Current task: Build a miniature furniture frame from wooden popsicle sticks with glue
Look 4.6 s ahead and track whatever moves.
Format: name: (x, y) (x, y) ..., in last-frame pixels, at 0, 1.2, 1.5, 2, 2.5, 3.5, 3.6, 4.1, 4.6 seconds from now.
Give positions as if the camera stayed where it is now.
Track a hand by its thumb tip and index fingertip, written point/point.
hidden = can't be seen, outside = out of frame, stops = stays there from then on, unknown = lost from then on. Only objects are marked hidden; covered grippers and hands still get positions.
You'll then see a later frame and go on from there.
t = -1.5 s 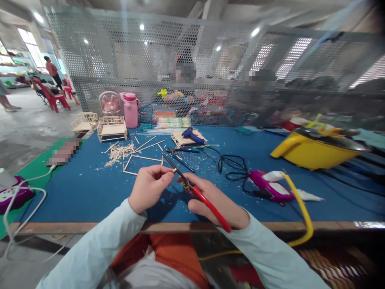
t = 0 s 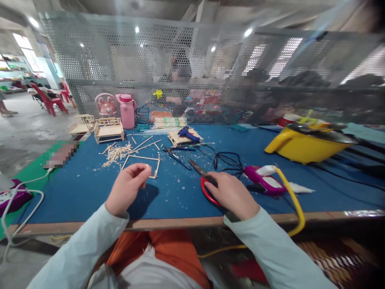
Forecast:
square wooden stick frame: (141, 165) (143, 164) (143, 165) (142, 165) (142, 166) (142, 166) (144, 166) (148, 161) (148, 162)
short wooden stick: (151, 177) (154, 174) (154, 175) (154, 175) (158, 163) (169, 156) (169, 157) (164, 163) (156, 172)
left hand: (154, 170)/(152, 171) (155, 176)/(153, 177) (155, 176)/(153, 176) (153, 177)/(153, 177) (150, 171)/(151, 171) (148, 177)/(149, 179) (149, 176)/(150, 179) (148, 171)/(151, 171) (149, 174)/(152, 171)
right hand: (210, 181)/(208, 177) (156, 178)/(154, 176) (157, 177)/(154, 177) (156, 177)/(153, 178) (162, 169)/(158, 169) (170, 155)/(171, 156) (169, 157)/(171, 158) (163, 167)/(162, 165) (157, 171)/(155, 173)

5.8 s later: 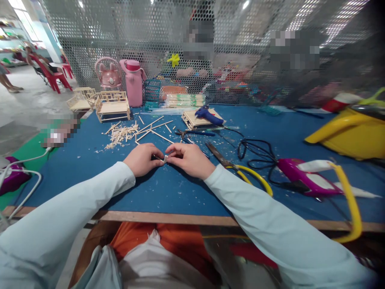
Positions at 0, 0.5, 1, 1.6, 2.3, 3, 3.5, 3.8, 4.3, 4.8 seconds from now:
left hand: (163, 162)/(163, 159) (163, 163)/(163, 159) (163, 163)/(163, 160) (163, 163)/(163, 162) (163, 163)/(163, 162) (148, 159)/(161, 156) (151, 153)/(164, 148) (153, 153)/(168, 151) (156, 155)/(168, 157) (155, 156)/(168, 157)

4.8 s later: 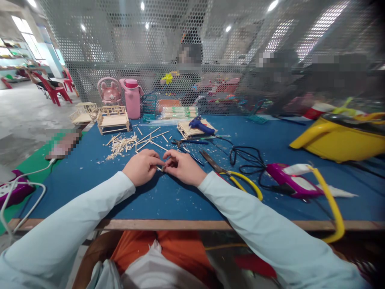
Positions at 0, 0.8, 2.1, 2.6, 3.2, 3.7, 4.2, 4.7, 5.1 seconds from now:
short wooden stick: (163, 168) (170, 162) (102, 130) hidden hidden hidden hidden hidden hidden
short wooden stick: hidden hidden hidden hidden (117, 134) (166, 154) (179, 149) (178, 154) (167, 164)
left hand: (153, 165)/(166, 166) (168, 165)/(170, 160) (103, 132)/(105, 133) (114, 144)/(112, 146) (116, 132)/(115, 142) (166, 154)/(166, 164) (157, 152)/(147, 165) (151, 153)/(151, 161) (157, 171)/(153, 164)
right hand: (166, 169)/(163, 161) (170, 164)/(169, 149) (196, 128)/(197, 126) (196, 131)/(196, 128) (194, 131)/(193, 128) (165, 157)/(158, 153) (180, 143)/(181, 150) (177, 164)/(179, 164) (168, 166)/(167, 166)

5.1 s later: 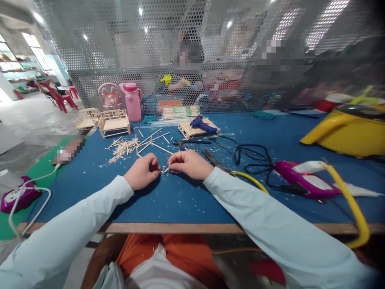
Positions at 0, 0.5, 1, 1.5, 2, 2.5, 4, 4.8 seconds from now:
red and yellow handled scissors: (232, 173) (232, 173) (232, 173) (232, 173) (232, 173) (228, 175) hidden (207, 193)
short wooden stick: (168, 166) (164, 169) (168, 162) (170, 158) (165, 184) (166, 183) (180, 175) (184, 189)
left hand: (158, 173)/(153, 167) (162, 172)/(156, 168) (158, 164)/(152, 165) (145, 170)/(144, 166) (157, 175)/(156, 180) (164, 186)/(167, 195) (176, 176)/(174, 191) (184, 196)/(180, 202)
right hand: (169, 168)/(168, 168) (166, 170)/(164, 171) (165, 164)/(169, 166) (169, 159)/(172, 159) (174, 181)/(167, 184) (226, 175)/(227, 162) unknown

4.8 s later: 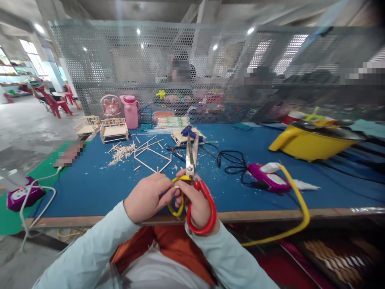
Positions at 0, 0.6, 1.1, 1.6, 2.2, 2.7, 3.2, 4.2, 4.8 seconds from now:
red and yellow handled scissors: (191, 180) (183, 183) (177, 189) (178, 193) (180, 196) (188, 182) (192, 176) (176, 185) (176, 185)
short wooden stick: (176, 185) (162, 171) (166, 169) (169, 177) (170, 179) (161, 170) (169, 183) (170, 164) (169, 167)
left hand: (176, 189)/(173, 195) (164, 173)/(166, 183) (167, 171)/(164, 181) (168, 179)/(167, 188) (170, 183)/(164, 192) (165, 171)/(165, 170) (168, 184)/(166, 182) (166, 162)/(167, 175) (165, 163)/(166, 178)
right hand: (178, 180)/(179, 174) (174, 183)/(171, 181) (183, 209)/(166, 188) unknown

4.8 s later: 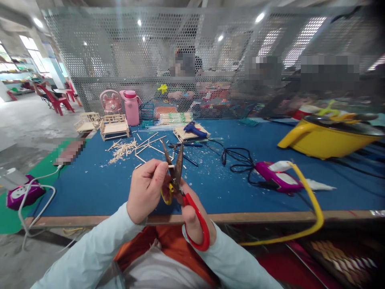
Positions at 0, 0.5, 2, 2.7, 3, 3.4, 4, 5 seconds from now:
red and yellow handled scissors: (178, 189) (179, 190) (220, 167) (211, 168) (213, 169) (224, 165) (176, 155) (179, 161)
short wooden stick: (171, 166) (172, 167) (164, 145) (160, 155) (162, 151) (162, 150) (161, 154) (165, 159)
left hand: (166, 162)/(167, 177) (167, 165)/(170, 178) (168, 151)/(166, 149) (168, 157)/(168, 155) (166, 153)/(169, 155) (167, 152)/(169, 152) (166, 153)/(167, 157) (168, 155)/(167, 161)
right hand: (187, 209)/(162, 174) (185, 199)/(163, 182) (167, 150)/(163, 152) (208, 172)/(207, 163) (216, 172)/(210, 162) (218, 172)/(220, 156) (184, 164)/(172, 145) (181, 171)/(170, 153)

